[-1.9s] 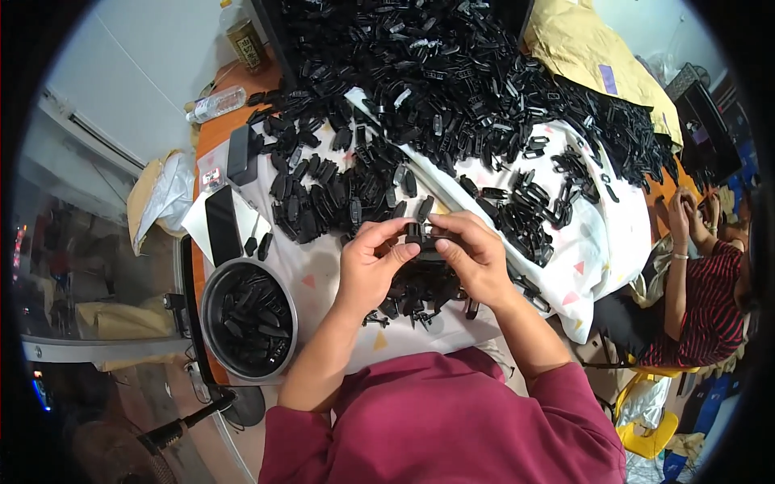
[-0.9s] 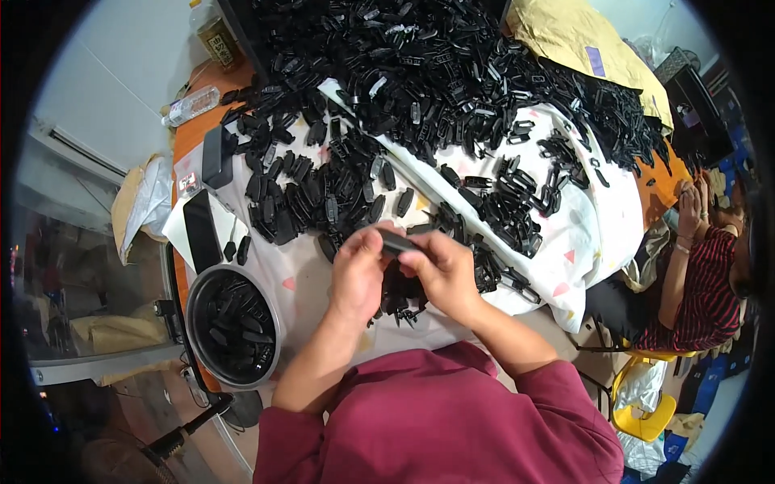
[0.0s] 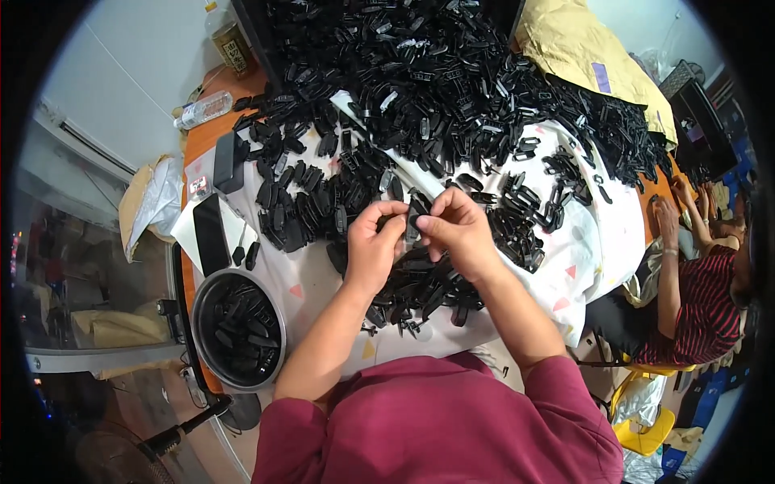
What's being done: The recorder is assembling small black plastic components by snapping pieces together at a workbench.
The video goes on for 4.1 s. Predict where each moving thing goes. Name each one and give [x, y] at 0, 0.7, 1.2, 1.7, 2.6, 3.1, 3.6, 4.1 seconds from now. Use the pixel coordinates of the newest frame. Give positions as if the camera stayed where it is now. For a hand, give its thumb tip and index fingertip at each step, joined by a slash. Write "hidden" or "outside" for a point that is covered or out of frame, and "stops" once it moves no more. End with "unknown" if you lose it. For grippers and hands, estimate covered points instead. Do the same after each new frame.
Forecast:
black plastic loop insert: [421, 208] [424, 235] hidden hidden hidden hidden hidden hidden
left hand: [399, 214]/[403, 206] [408, 241]/[400, 220] [380, 214]/[394, 213] [391, 226]/[382, 221] [417, 235]/[402, 227] [419, 242]/[408, 219] [378, 231]/[378, 220] [326, 243]/[323, 229]
right hand: [426, 216]/[431, 212] [444, 246]/[428, 222] [407, 243]/[409, 236] [454, 162]/[450, 152] [440, 237]/[436, 208] [440, 242]/[435, 220] [415, 239]/[413, 228] [460, 156]/[465, 150]

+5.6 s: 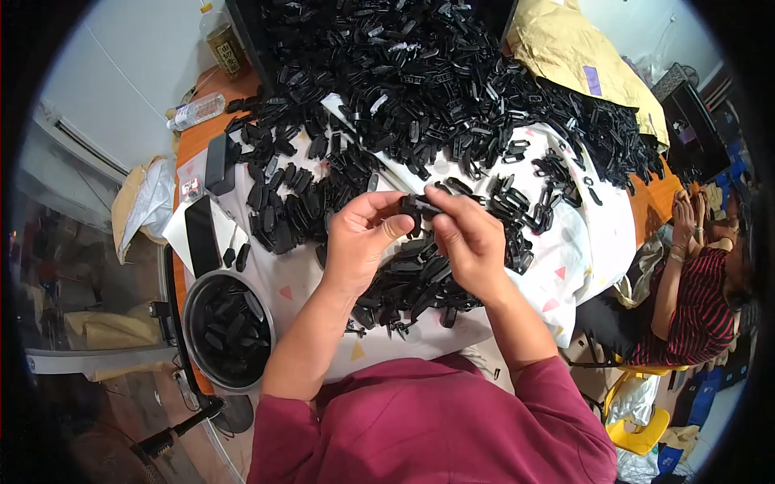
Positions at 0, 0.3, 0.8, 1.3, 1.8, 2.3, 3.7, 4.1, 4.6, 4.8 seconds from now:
black plastic shell: [409, 212] [410, 220] [377, 215] hidden hidden hidden hidden hidden hidden hidden
black plastic loop insert: [427, 206] [425, 225] hidden hidden hidden hidden hidden hidden hidden hidden
black plastic shell: hidden hidden hidden hidden [373, 207] [370, 202] [383, 225] [395, 225] hidden hidden
black plastic loop insert: hidden hidden hidden hidden hidden hidden hidden hidden [438, 165] [425, 188]
left hand: [410, 219]/[406, 198] [406, 229]/[404, 209] [356, 200]/[368, 197] [370, 187]/[363, 185] [368, 203]/[369, 201] [378, 207]/[376, 194] [382, 231]/[368, 200] [368, 220]/[367, 205] [363, 210]/[366, 207] [382, 201]/[383, 197]
right hand: [440, 218]/[429, 193] [441, 237]/[427, 210] [397, 213]/[401, 211] [447, 162]/[448, 157] [437, 143]/[428, 128] [458, 184]/[453, 179] [409, 249]/[401, 217] [397, 240]/[396, 226] [438, 177]/[439, 161] [437, 186]/[433, 170]

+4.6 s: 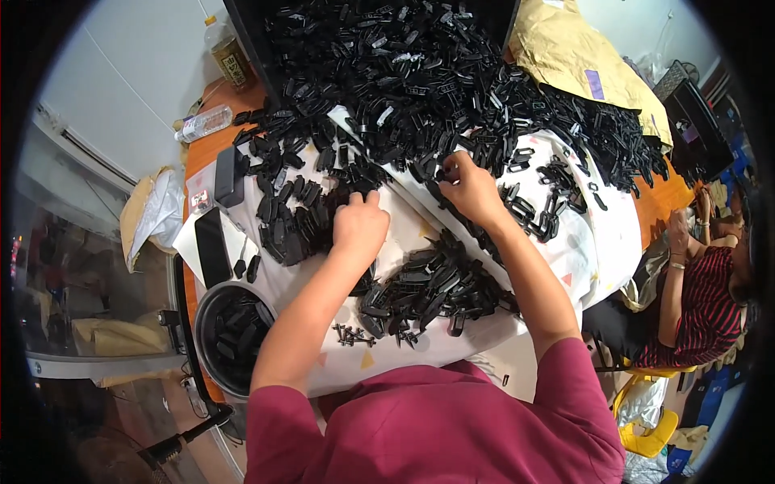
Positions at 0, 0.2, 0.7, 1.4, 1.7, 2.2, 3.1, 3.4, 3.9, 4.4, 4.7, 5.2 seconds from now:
black plastic loop insert: [446, 175] [434, 199] [523, 179] [450, 224] [447, 238] hidden hidden hidden hidden hidden hidden hidden
black plastic shell: hidden hidden hidden [433, 227] [427, 232] [415, 239] hidden hidden hidden hidden hidden hidden
black plastic shell: hidden hidden hidden hidden hidden hidden hidden [408, 231] [406, 236] [409, 247] [412, 243] hidden
black plastic loop insert: hidden hidden hidden hidden hidden hidden hidden [427, 221] [424, 238] hidden hidden hidden
left hand: [373, 221]/[376, 218] [391, 212]/[392, 209] [419, 230]/[425, 225] [436, 240]/[433, 216] [430, 247]/[425, 221] [396, 227]/[404, 220] [375, 243]/[369, 238] [398, 222]/[404, 213] [410, 251]/[403, 229] [417, 258]/[406, 234] [397, 240]/[401, 229] [283, 263]/[282, 257]
right hand: [446, 187]/[447, 172] [446, 197]/[442, 181] [525, 175]/[520, 177] [460, 238]/[462, 211] [460, 247]/[449, 226] [421, 247]/[422, 241] [449, 181]/[454, 183] [426, 233]/[433, 211] [438, 249]/[431, 226] [438, 261]/[428, 240] [425, 255]/[421, 237] [462, 173]/[474, 158]

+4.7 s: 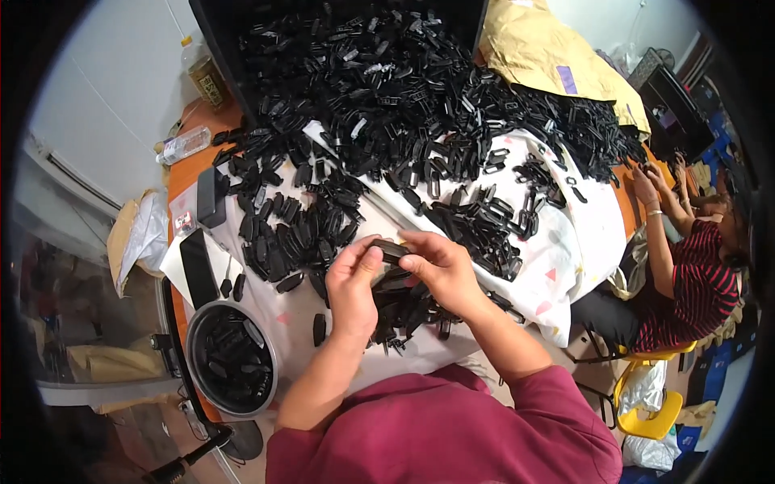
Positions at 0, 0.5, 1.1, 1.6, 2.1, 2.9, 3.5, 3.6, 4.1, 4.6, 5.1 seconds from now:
black plastic shell: hidden hidden hidden [376, 242] [386, 249] [326, 270] hidden hidden hidden hidden hidden
black plastic shell: hidden hidden hidden hidden hidden hidden [372, 240] [366, 244] [368, 233] [384, 238] [388, 235]
black plastic loop insert: hidden hidden hidden hidden hidden hidden hidden hidden [433, 176] [402, 234] hidden
left hand: [374, 248]/[377, 237] [267, 279]/[265, 273] [336, 257]/[335, 258] [376, 251]/[369, 229] [383, 256]/[381, 234] [324, 232]/[328, 236] [365, 245]/[361, 241] [356, 242]/[357, 236] [364, 228]/[366, 215] [383, 243]/[382, 222] [388, 240]/[389, 221]
right hand: [403, 260]/[398, 243] [437, 178]/[448, 162] [484, 161]/[483, 155] [413, 251]/[403, 227] [417, 264]/[401, 242] [446, 166]/[451, 160] [437, 167]/[443, 166] [431, 163]/[441, 160] [438, 186]/[441, 176] [424, 242]/[404, 218] [420, 251]/[402, 228]

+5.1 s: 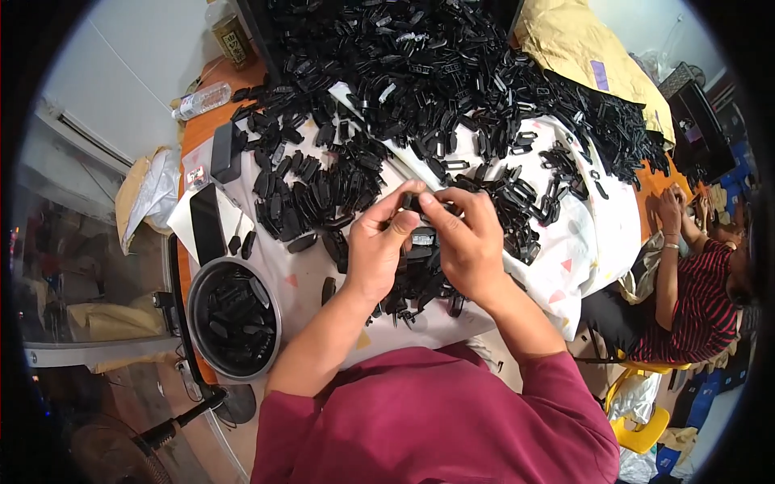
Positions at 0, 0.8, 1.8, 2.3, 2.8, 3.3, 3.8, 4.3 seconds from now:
black plastic shell: hidden [429, 219] [404, 212] [415, 219] hidden hidden hidden hidden
black plastic loop insert: hidden [461, 150] [421, 214] [429, 222] hidden hidden hidden hidden
black plastic loop insert: hidden hidden hidden hidden [417, 214] [415, 203] [422, 188] [454, 203]
left hand: [412, 207]/[414, 188] [419, 226]/[425, 212] [406, 222]/[402, 200] [416, 229]/[412, 208] [316, 209]/[315, 204] [269, 268]/[255, 257] [231, 292]/[222, 292] [351, 231]/[350, 225]
right hand: [442, 223]/[428, 195] [458, 163]/[462, 143] [418, 228]/[416, 202] [438, 235]/[431, 208] [424, 202]/[418, 193] [420, 210]/[422, 197] [430, 190]/[413, 177] [453, 207]/[453, 194]

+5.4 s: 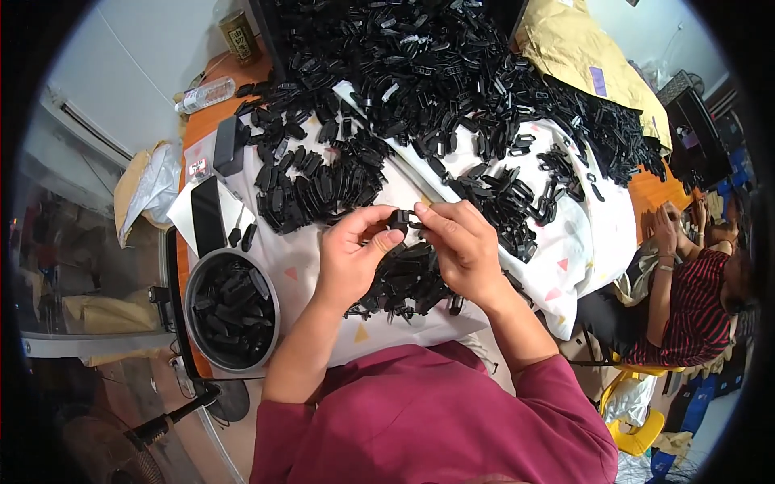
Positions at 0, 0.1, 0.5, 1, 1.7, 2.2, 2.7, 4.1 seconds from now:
black plastic shell: [397, 221] [401, 222] [425, 217] hidden hidden hidden hidden hidden
black plastic shell: hidden hidden hidden hidden [377, 199] [402, 211] [385, 215] hidden
black plastic loop insert: hidden hidden hidden hidden [448, 153] [420, 222] [409, 216] hidden
black plastic shell: hidden hidden hidden hidden [365, 226] [370, 233] [354, 233] [286, 215]
left hand: [402, 234]/[396, 216] [401, 232]/[396, 216] [407, 213]/[410, 204] [366, 230]/[360, 225] [369, 195]/[377, 197] [405, 227]/[394, 209] [397, 231]/[373, 211] [312, 199]/[304, 197]
right hand: [436, 234]/[424, 209] [439, 234]/[424, 211] [425, 233]/[431, 215] [484, 136]/[487, 134] [447, 160]/[450, 154] [422, 217]/[423, 204] [419, 230]/[416, 213] [482, 142]/[488, 138]

